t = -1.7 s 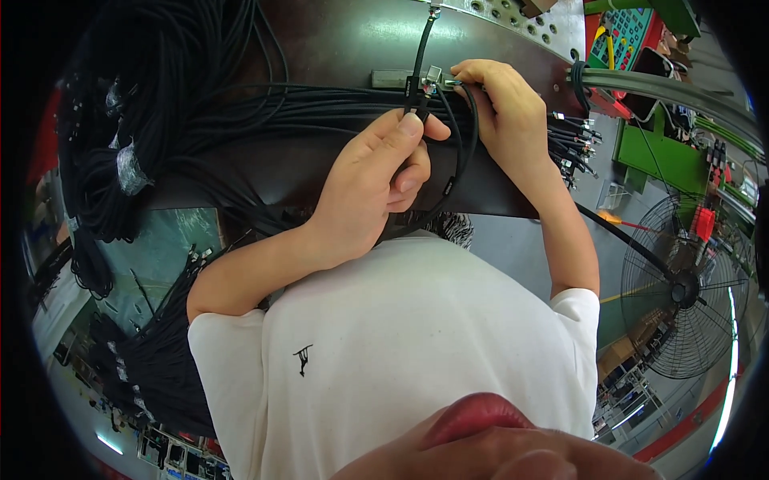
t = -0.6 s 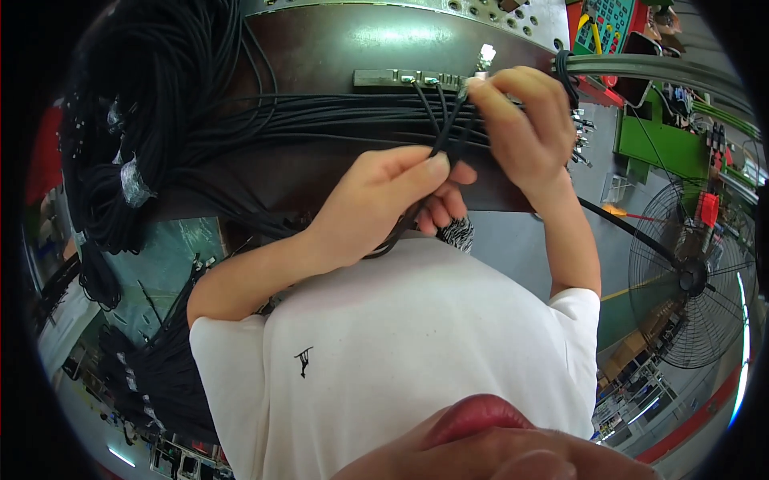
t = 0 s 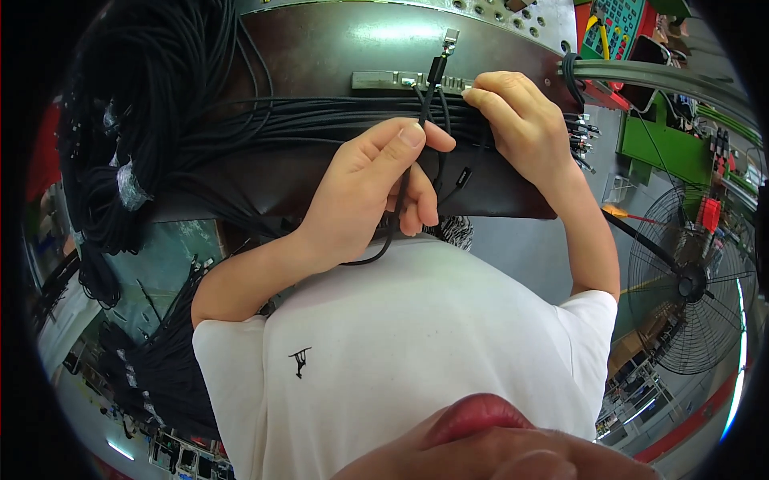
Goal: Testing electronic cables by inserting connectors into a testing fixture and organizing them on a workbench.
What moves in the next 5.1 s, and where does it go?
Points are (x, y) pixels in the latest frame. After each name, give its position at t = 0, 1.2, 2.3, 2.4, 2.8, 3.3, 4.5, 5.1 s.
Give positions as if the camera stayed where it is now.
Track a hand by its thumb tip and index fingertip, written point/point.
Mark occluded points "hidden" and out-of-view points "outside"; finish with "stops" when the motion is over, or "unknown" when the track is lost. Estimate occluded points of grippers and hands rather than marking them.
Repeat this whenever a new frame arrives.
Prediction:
slotted metal fixture bar: hidden hidden hidden hidden hidden outside (445, 13) (445, 13)
yellow-handled cutters: (597, 35) (597, 35) (597, 35) (597, 35) (597, 35) (597, 35) (602, 28) (510, 265)
black plastic molding runner: hidden hidden hidden hidden hidden outside (431, 25) (431, 25)
bunch of four black cables: (427, 150) (446, 150) (462, 158) (460, 156) (460, 160) (460, 160) (460, 160) (450, 166)
bunch of four black cables: hidden hidden hidden hidden (444, 8) (306, 18) hidden hidden
left hand: (412, 120)/(448, 150) (444, 139)/(472, 174) outside outside outside (278, 24)/(243, 88) (66, 102)/(82, 100) (362, 83)/(361, 48)
right hand: (484, 110)/(474, 95) (496, 92)/(500, 72) (505, 105)/(490, 90) (508, 93)/(492, 75) outside outside (611, 38)/(619, 34) (528, 332)/(490, 237)

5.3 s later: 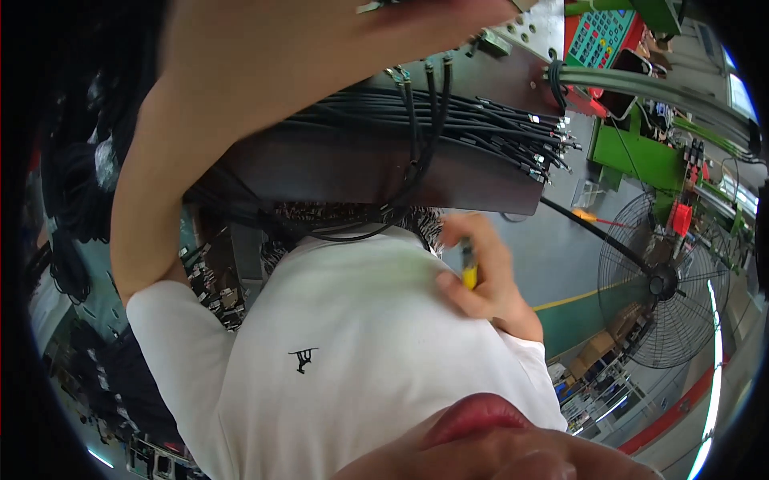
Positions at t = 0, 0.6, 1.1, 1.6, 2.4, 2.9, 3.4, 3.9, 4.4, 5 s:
slotted metal fixture bar: (382, 5) hidden hidden (384, 36) (386, 59) hidden hidden hidden hidden outside
yellow-handled cutters: (469, 264) (447, 100) (442, 90) (635, 114) (608, 69) (585, 40) stops
bunch of four black cables: (425, 138) (410, 135) (397, 134) (408, 139) (404, 155) (401, 18) (382, 39) (384, 44) (380, 46) (386, 47)
left hand: (476, 7)/outside outside outside outside (319, 48)/(332, 24) outside outside outside outside outside
right hand: (437, 280)/(455, 202) (458, 120)/(445, 66) (461, 113)/(442, 60) (628, 96)/(630, 94) (435, 75)/(443, 38) outside outside outside outside outside

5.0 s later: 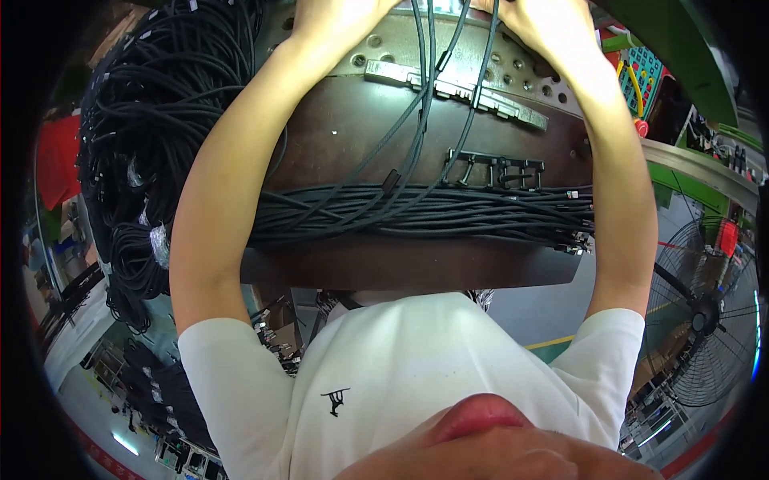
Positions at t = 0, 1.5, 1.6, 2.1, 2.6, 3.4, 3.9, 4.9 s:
black plastic molding runner: (494, 170) (494, 170) (494, 170) (494, 170) (494, 170) (494, 170) (493, 154) hidden
bunch of four black cables: (423, 120) (422, 114) (420, 113) (421, 118) (377, 111) stops
left hand: outside outside outside outside (309, 274)/(306, 261) (296, 246)/(292, 233) (473, 286)/(504, 221) (471, 227)/(470, 200)
right hand: outside (474, 1)/outside outside outside (544, 256)/(557, 241) (523, 247)/(529, 241) (533, 155)/(534, 138) (499, 184)/(504, 127)

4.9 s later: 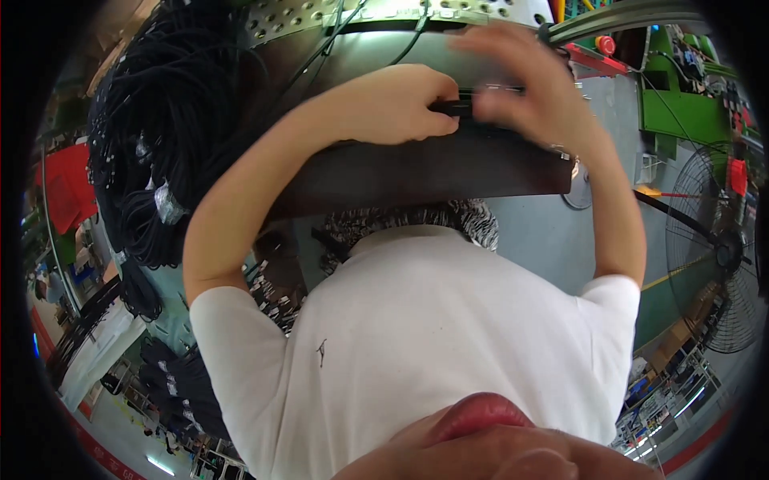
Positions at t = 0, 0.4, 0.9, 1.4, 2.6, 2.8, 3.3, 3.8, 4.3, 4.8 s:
slotted metal fixture bar: (402, 24) (402, 24) (402, 24) (411, 13) (449, 77) stops
bunch of four black cables: (454, 108) (524, 110) (546, 145) (431, 128) (407, 133) (413, 133) (418, 121) (422, 129) (464, 147) (458, 156)
left hand: (445, 128)/(442, 109) (525, 137)/(502, 142) (533, 167)/(529, 172) (442, 141)/(460, 142) (405, 133)/(432, 152) (411, 136)/(440, 156) (409, 117)/(441, 135) (410, 117)/(461, 145) (238, 136)/(354, 140) (449, 193)/(476, 224)
right hand: (463, 86)/(453, 33) (581, 126)/(571, 73) (622, 135)/(584, 107) (458, 21)/(460, 2) (454, 92)/(433, 83) (446, 91)/(426, 83) (450, 88)/(444, 64) (458, 83)/(455, 70) (494, 84)/(493, 74) (498, 84)/(495, 72)

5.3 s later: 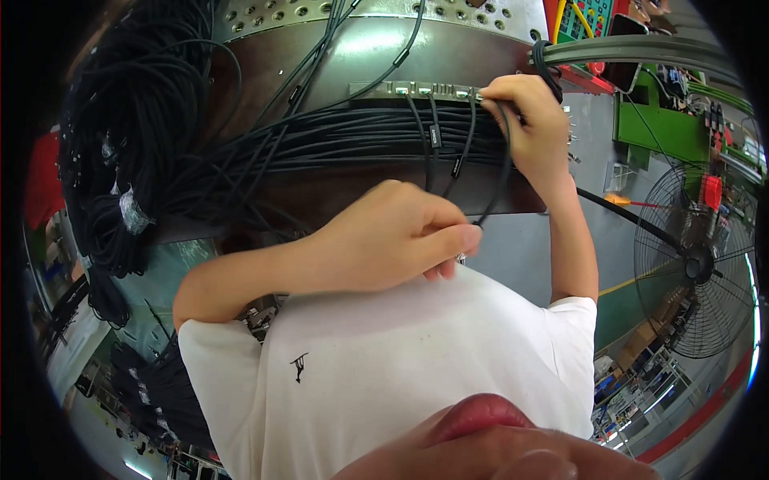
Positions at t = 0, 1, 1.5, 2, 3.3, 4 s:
slotted metal fixture bar: hidden hidden outside (366, 24) stops
slotted metal fixture bar: (430, 90) (430, 90) (430, 90) (417, 89) outside hidden
black plastic molding runner: hidden hidden outside (373, 35) stops
bunch of four black cables: (310, 66) (371, 23) hidden hidden hidden hidden
bunch of four black cables: (457, 174) (450, 168) (450, 168) (431, 168) (369, 65) (353, 54)
left hand: (471, 220)/(466, 237) outside (53, 154)/(58, 178) (386, 111)/(397, 138) outside (264, 230)/(259, 220)
right hand: (499, 97)/(494, 89) outside (449, 6)/outside (436, 99)/(434, 81) outside (488, 208)/(495, 194)

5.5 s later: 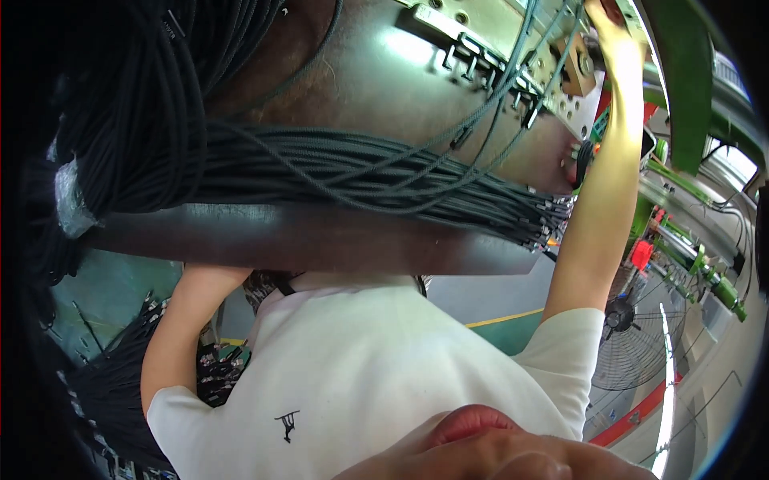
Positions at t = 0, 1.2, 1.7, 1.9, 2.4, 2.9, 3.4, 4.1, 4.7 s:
slotted metal fixture bar: (478, 54) (478, 54) (478, 54) (464, 51) (489, 106) (485, 136) stops
black plastic molding runner: (483, 71) (483, 71) (483, 71) (477, 71) (541, 174) (565, 230) hidden hidden hidden
bunch of four black cables: hidden hidden hidden hidden hidden hidden (377, 179) (528, 244) (459, 205)
left hand: (258, 239)/(257, 222) (222, 209)/(221, 200) (466, 310)/(512, 256) (423, 232)/(456, 141) (469, 121)/(472, 102) (322, 176)/(338, 134) (361, 192)/(353, 177) (518, 267)/(505, 267) (463, 214)/(472, 219)
right hand: (592, 5)/(599, 4) (445, 231)/(447, 227) (532, 131)/(560, 101) (489, 97)/(518, 60) (528, 110)/(533, 108) (563, 237)/(575, 235) (482, 241)/(491, 231) (583, 227)/(548, 212) (493, 185)/(514, 167)

